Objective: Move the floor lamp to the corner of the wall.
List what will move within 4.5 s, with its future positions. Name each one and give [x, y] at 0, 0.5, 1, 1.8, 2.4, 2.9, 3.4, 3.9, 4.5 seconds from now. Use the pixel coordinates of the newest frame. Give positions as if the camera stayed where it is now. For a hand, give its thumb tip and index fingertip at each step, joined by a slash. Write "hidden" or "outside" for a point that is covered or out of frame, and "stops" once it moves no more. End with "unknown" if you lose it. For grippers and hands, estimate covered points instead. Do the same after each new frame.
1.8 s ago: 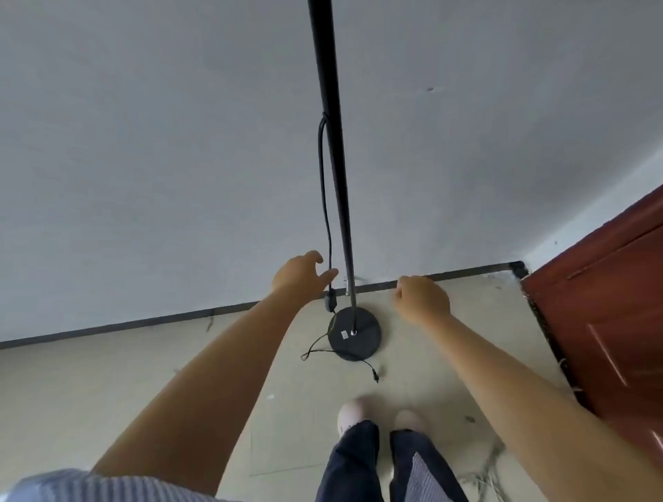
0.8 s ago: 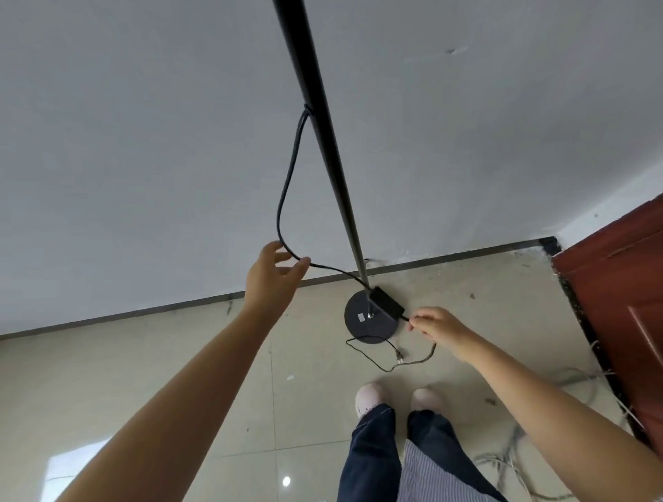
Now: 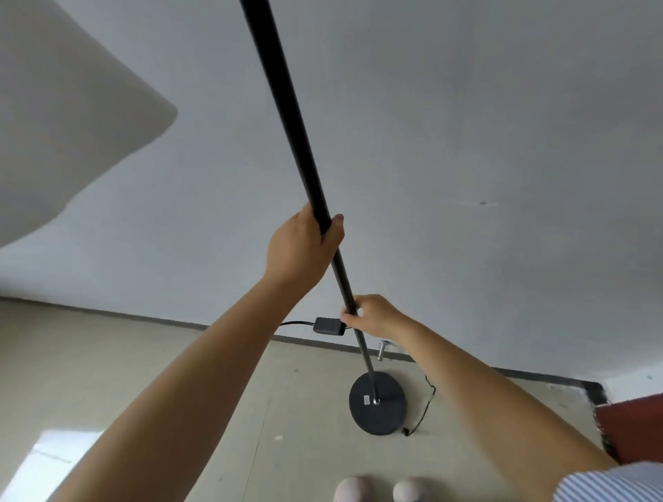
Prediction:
black floor lamp with white shade: [330, 243] [169, 315] outside outside outside outside outside outside outside
black power cord with inline switch: [328, 326] [234, 381] [12, 484] outside outside outside outside outside outside
left hand: [331, 211]/[320, 232] [116, 299]/[98, 304] outside outside outside outside outside outside outside
right hand: [339, 318]/[339, 316] [244, 365]/[252, 364] [21, 454]/[18, 444] outside outside outside outside outside outside

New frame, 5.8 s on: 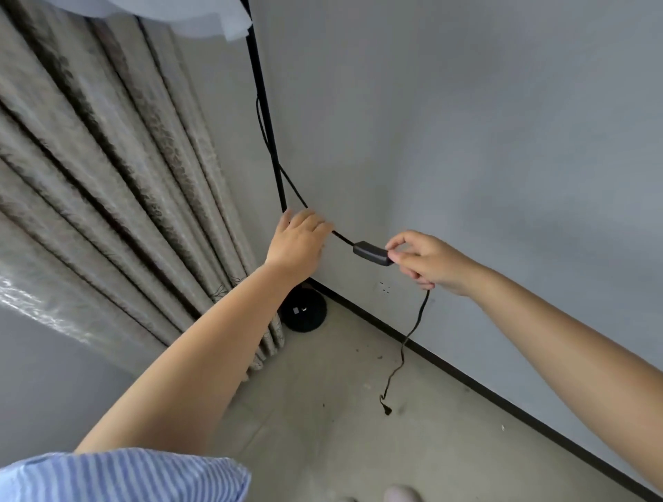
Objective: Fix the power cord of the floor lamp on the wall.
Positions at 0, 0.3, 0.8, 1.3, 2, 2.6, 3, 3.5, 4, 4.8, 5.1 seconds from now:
black power cord with inline switch: [372, 253] [398, 252] [377, 259] [347, 245] [351, 255] [352, 250] [353, 249] [356, 251] [374, 270] [408, 270] [409, 268]
left hand: [318, 238]/[329, 217] [359, 225]/[361, 221] [346, 235]/[344, 241] [334, 238]/[345, 235] [346, 251]/[345, 247] [341, 241]/[341, 240] [327, 248]/[331, 253] [340, 242]/[342, 247] [367, 263]/[368, 265] [394, 267]/[395, 268] [396, 266]/[400, 264]
right hand: [387, 253]/[381, 255] [421, 271]/[419, 275] [417, 271]/[418, 283] [373, 256]/[371, 265] [357, 259]/[356, 258] [361, 251]/[362, 251] [367, 248]/[369, 249] [375, 255]/[378, 257] [385, 281]/[377, 283] [419, 273]/[420, 275] [420, 268]/[421, 268]

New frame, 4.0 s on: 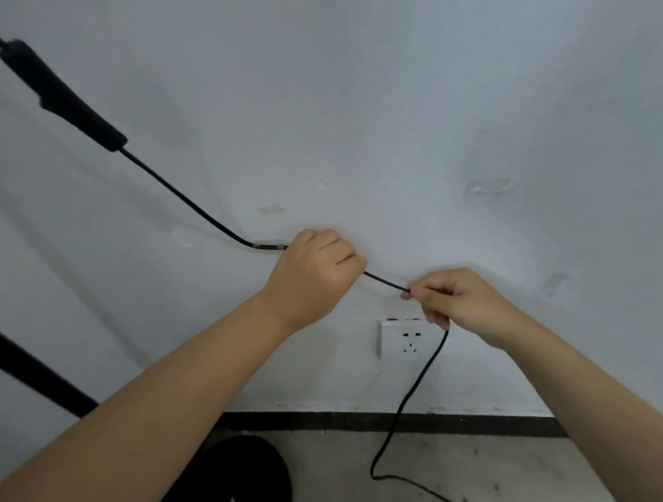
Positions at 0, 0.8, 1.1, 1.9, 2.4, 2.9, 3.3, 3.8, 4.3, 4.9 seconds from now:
black power cord with inline switch: [368, 274] [479, 199] [482, 189] [525, 194] [479, 185] [490, 190] [486, 191] [463, 182] [540, 261] [508, 342]
left hand: [336, 267]/[345, 268] [423, 228]/[433, 224] [431, 217]/[444, 195] [458, 207]/[479, 200] [553, 273]/[569, 278] [559, 269]/[592, 285] [567, 261]/[580, 289] [512, 268]/[521, 272] [402, 343]/[408, 339] [405, 423]/[409, 418]
right hand: [412, 291]/[399, 306] [539, 170]/[530, 187] [534, 152]/[523, 163] [601, 222]/[594, 222] [604, 334]/[609, 349] [589, 313]/[603, 345] [590, 305]/[589, 329] [559, 324]/[554, 349] [510, 347]/[505, 351] [443, 385]/[442, 394]

